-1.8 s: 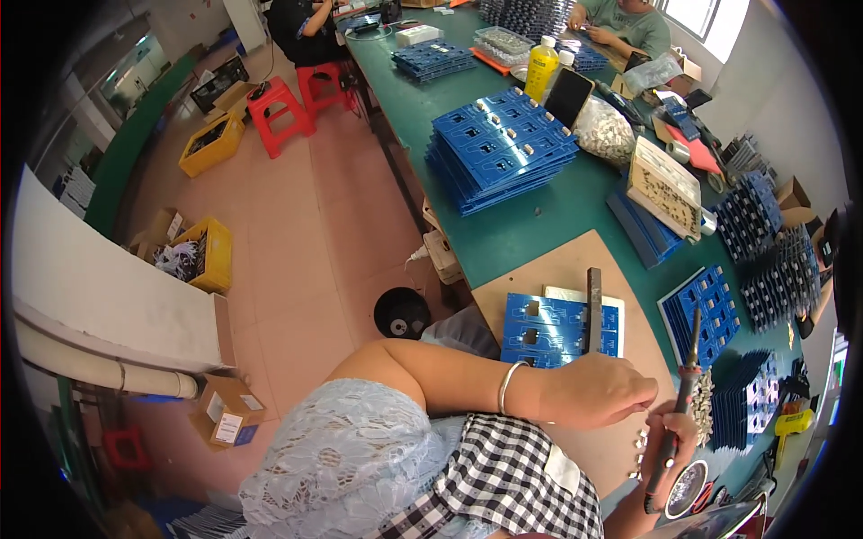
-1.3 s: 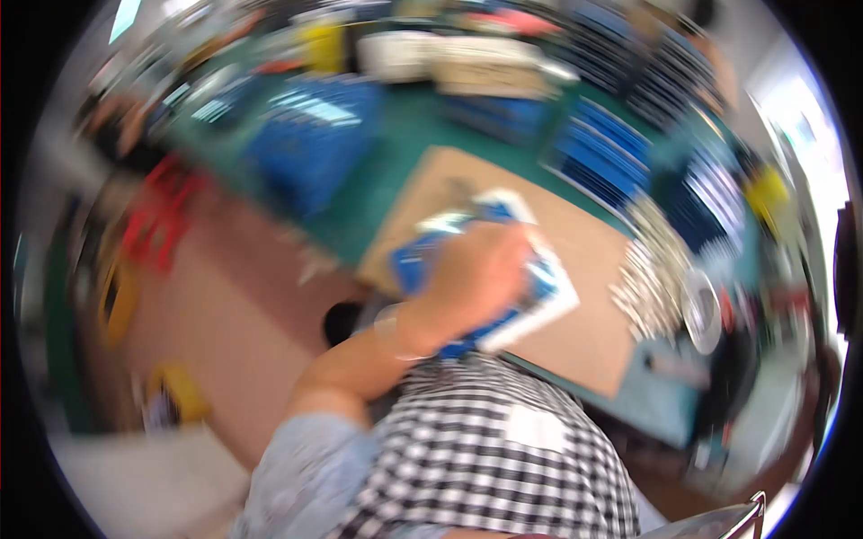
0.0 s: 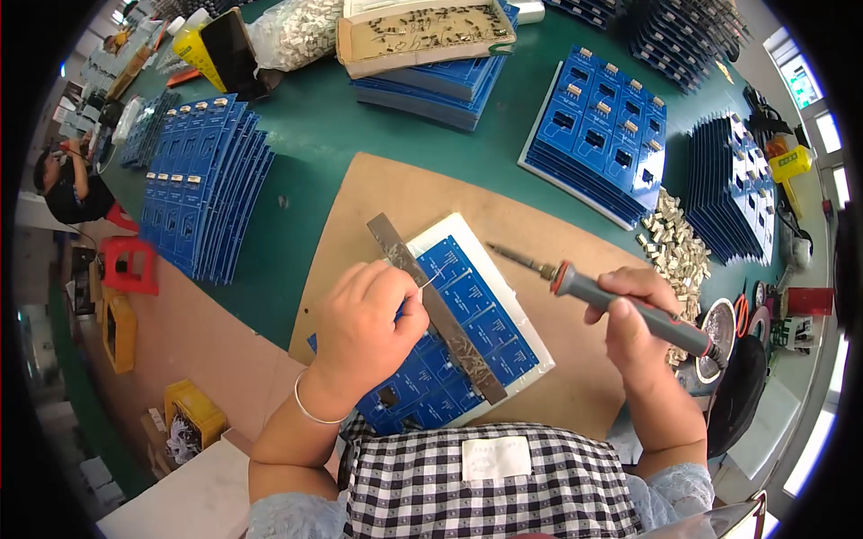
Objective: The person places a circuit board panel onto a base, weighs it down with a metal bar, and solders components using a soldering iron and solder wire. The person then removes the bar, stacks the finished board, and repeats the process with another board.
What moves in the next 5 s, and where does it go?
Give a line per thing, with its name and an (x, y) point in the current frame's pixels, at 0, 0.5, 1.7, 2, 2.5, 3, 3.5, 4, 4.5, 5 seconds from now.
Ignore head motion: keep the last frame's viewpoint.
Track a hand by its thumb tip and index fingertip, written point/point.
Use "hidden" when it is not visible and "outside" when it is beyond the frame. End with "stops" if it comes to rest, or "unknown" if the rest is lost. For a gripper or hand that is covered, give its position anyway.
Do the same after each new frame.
gray and orange soldering iron: (607, 299) (572, 307) (563, 301) (563, 299) (563, 295) (582, 320) (568, 329) (560, 320) (582, 330) (589, 345)
thin solder wire: (429, 282) (439, 282) (442, 267) (446, 261) (447, 260) (434, 273) (446, 284) (449, 282) (417, 283) (466, 304)
left hand: (407, 293)/(404, 297) (414, 291)/(406, 304) (423, 279)/(414, 285) (420, 275)/(420, 278) (423, 268)/(422, 269) (417, 280)/(418, 275) (419, 289)/(420, 288) (426, 281)/(424, 281) (411, 293)/(410, 282) (440, 312)/(439, 316)
right hand: (610, 307)/(605, 283) (566, 315)/(566, 292) (559, 304)/(558, 284) unknown

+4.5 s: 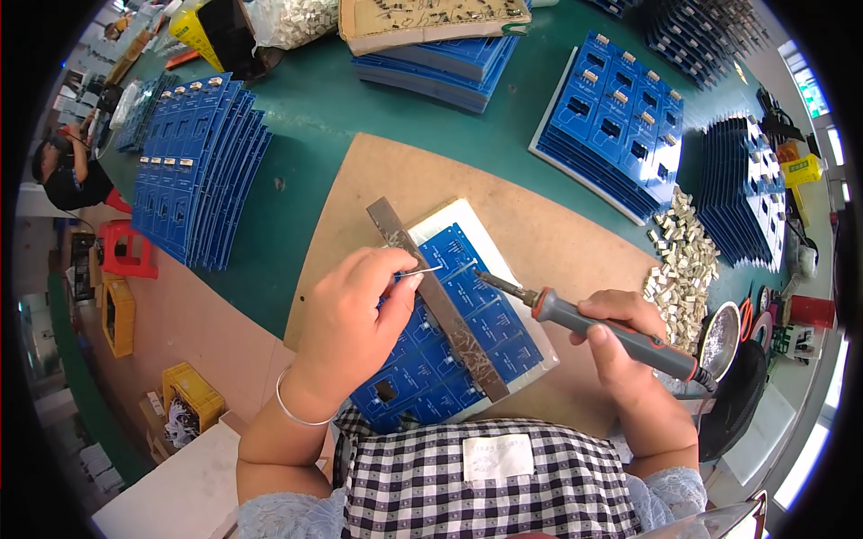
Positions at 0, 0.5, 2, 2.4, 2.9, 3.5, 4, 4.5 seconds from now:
gray and orange soldering iron: (591, 327) (597, 343) (603, 350) (592, 356) (589, 352) (595, 359) (610, 374) (606, 375)
thin solder wire: (419, 271) (471, 294) (465, 304) (477, 306) (477, 303) (453, 303) (498, 323) (499, 322)
left hand: (413, 282)/(412, 270) (443, 302)/(442, 306) (443, 305)/(440, 306) (447, 314)/(449, 319) (449, 307)/(450, 314) (447, 308)/(445, 306) (466, 326)/(473, 331) (471, 325)/(475, 331)
right hand: (578, 339)/(579, 313) (592, 354)/(591, 328) (593, 355)/(589, 332) (584, 363)/(583, 341) (577, 358)/(578, 334) (582, 365)/(582, 343) (601, 379)/(603, 358) (598, 379)/(600, 358)

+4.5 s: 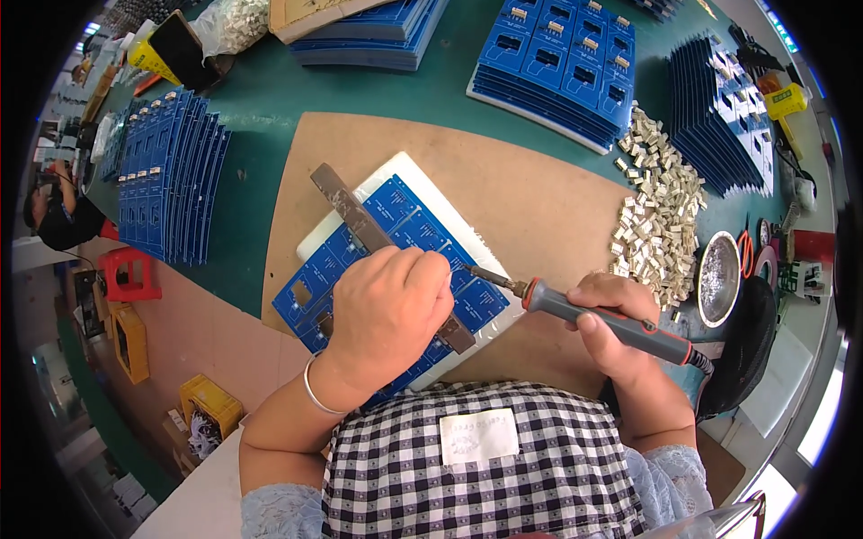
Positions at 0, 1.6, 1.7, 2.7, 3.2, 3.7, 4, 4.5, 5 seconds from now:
gray and orange soldering iron: (583, 317) (587, 313) (585, 313) (574, 301) (587, 287) (590, 294) (599, 333) (582, 332) (581, 329)
thin solder wire: (457, 271) (452, 271) (451, 270) (456, 262) (502, 336) (448, 313) (444, 307) (451, 300) (452, 297)
left hand: (430, 278)/(431, 281) (431, 278)/(436, 274) (427, 273)/(433, 270) (434, 257)/(438, 256) (483, 342)/(483, 330) (420, 324)/(418, 328) (417, 315)/(412, 326) stops
right hand: (572, 322)/(573, 299) (579, 319)/(575, 296) (578, 319)/(575, 295) (567, 311)/(564, 287) (578, 360)/(568, 303) (574, 353)/(579, 306) (602, 353)/(585, 313) (584, 341)/(568, 312) (586, 339)/(567, 310)

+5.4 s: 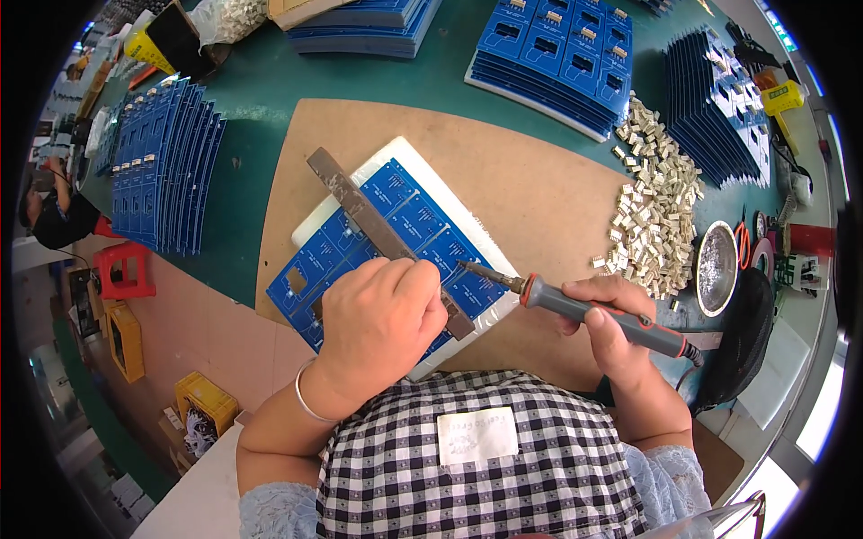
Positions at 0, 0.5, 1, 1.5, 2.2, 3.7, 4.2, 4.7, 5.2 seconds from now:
gray and orange soldering iron: (577, 311) (614, 332) (606, 340) (603, 333) (598, 325) (626, 337) (609, 356) (604, 351) (601, 345)
thin solder wire: (450, 276) (469, 299) (479, 297) (482, 287) (475, 287) hidden (478, 311) (485, 304) (483, 299)
left hand: (422, 290)/(416, 299) (436, 312)/(438, 315) (445, 310)/(449, 314) (448, 296)/(451, 304) (455, 317)/(463, 313) (460, 323)/(471, 316) (461, 313)/(467, 316) (465, 301)/(469, 305) (462, 290)/(465, 289)
right hand: (583, 317)/(564, 290) (629, 336)/(605, 309) (607, 346)/(589, 318) (605, 339)/(586, 313) (600, 330)/(583, 306) (630, 344)/(608, 322) (613, 360)/(594, 336) (601, 356)/(586, 332) (598, 351)/(581, 327)

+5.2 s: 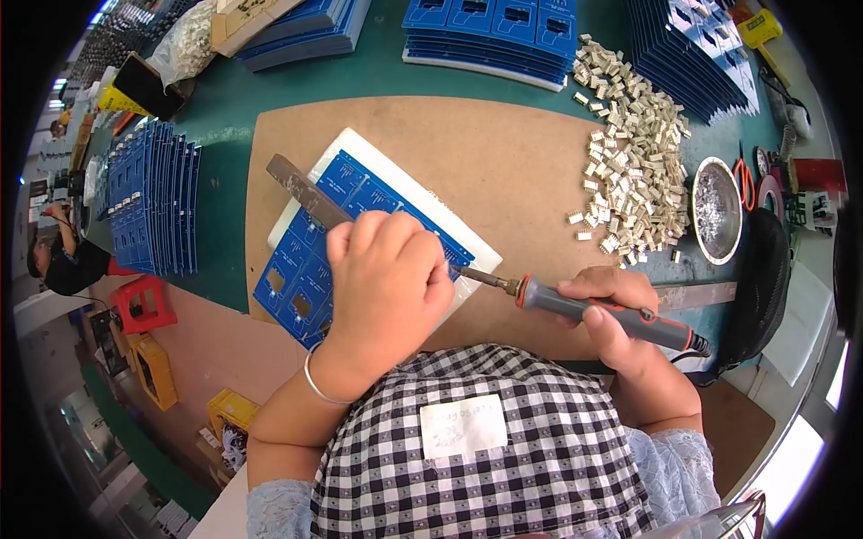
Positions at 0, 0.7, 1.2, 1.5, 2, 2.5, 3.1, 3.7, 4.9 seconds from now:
gray and orange soldering iron: (576, 307) (631, 306) (727, 281) (722, 272) stops
flat metal bar: (345, 226) (345, 226) (345, 226) (345, 226) (369, 197) (509, 149) (492, 170) stops
blue circuit board panel: (352, 253) (352, 253) (352, 253) (352, 253) (351, 266) (111, 222) (139, 182) (155, 154) (124, 208)
white foam and cardboard base: (376, 236) (376, 236) (376, 236) (376, 236) (376, 236) (376, 236) (386, 238) (394, 255) outside
left hand: (431, 266)/(430, 265) (250, 256)/(228, 271) (201, 328)/(235, 323) (251, 322)/(277, 332) (324, 315)/(335, 301) (110, 284)/(117, 290) (123, 244)/(139, 259) (118, 229)/(122, 236) outside
right hand: (581, 314)/(561, 290) (664, 305)/(646, 288) (732, 304)/(727, 270) (664, 267)/(648, 230) (357, 199)/(334, 152) (506, 141)/(499, 99) (455, 347)/(405, 277) (453, 331)/(409, 300) outside

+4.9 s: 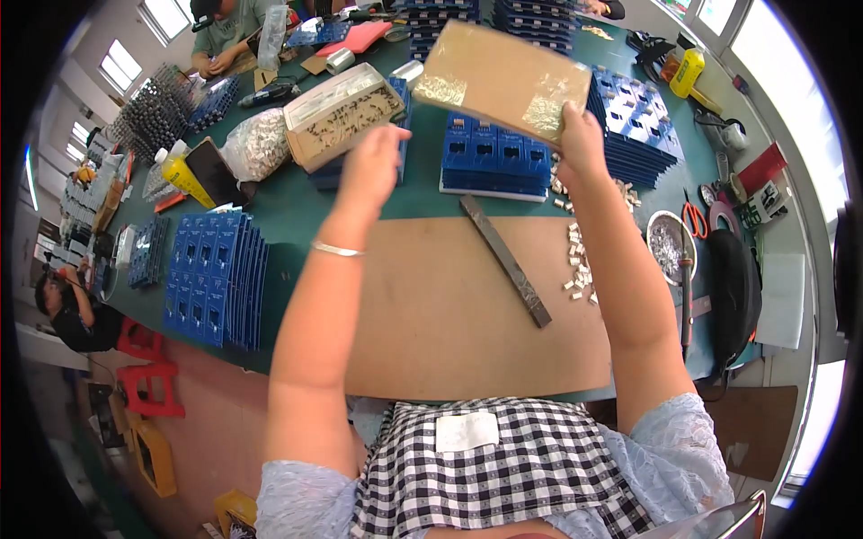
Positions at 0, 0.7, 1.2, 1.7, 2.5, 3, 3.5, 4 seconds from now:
white foam and cardboard base: (502, 81) (491, 111) (435, 123) (345, 278) (357, 262) (480, 357) (442, 315) (442, 315)
blue circuit board panel: (496, 146) (495, 144) (449, 206) (376, 351) (325, 366) (452, 357) (423, 317) (423, 317)
left hand: (393, 128)/(406, 139) (441, 120)/(440, 127) (349, 157)/(377, 149) (310, 332)/(329, 295) (300, 324)/(343, 302) (471, 368)/(489, 339) (449, 334)/(464, 309) (452, 334)/(467, 309)
right hand: (566, 101)/(554, 100) (531, 111)/(537, 116) (517, 121)/(510, 120) (398, 265)/(404, 246) (345, 311)/(368, 257) (511, 413)/(500, 377) (508, 378)/(495, 387) (505, 258)/(510, 238)

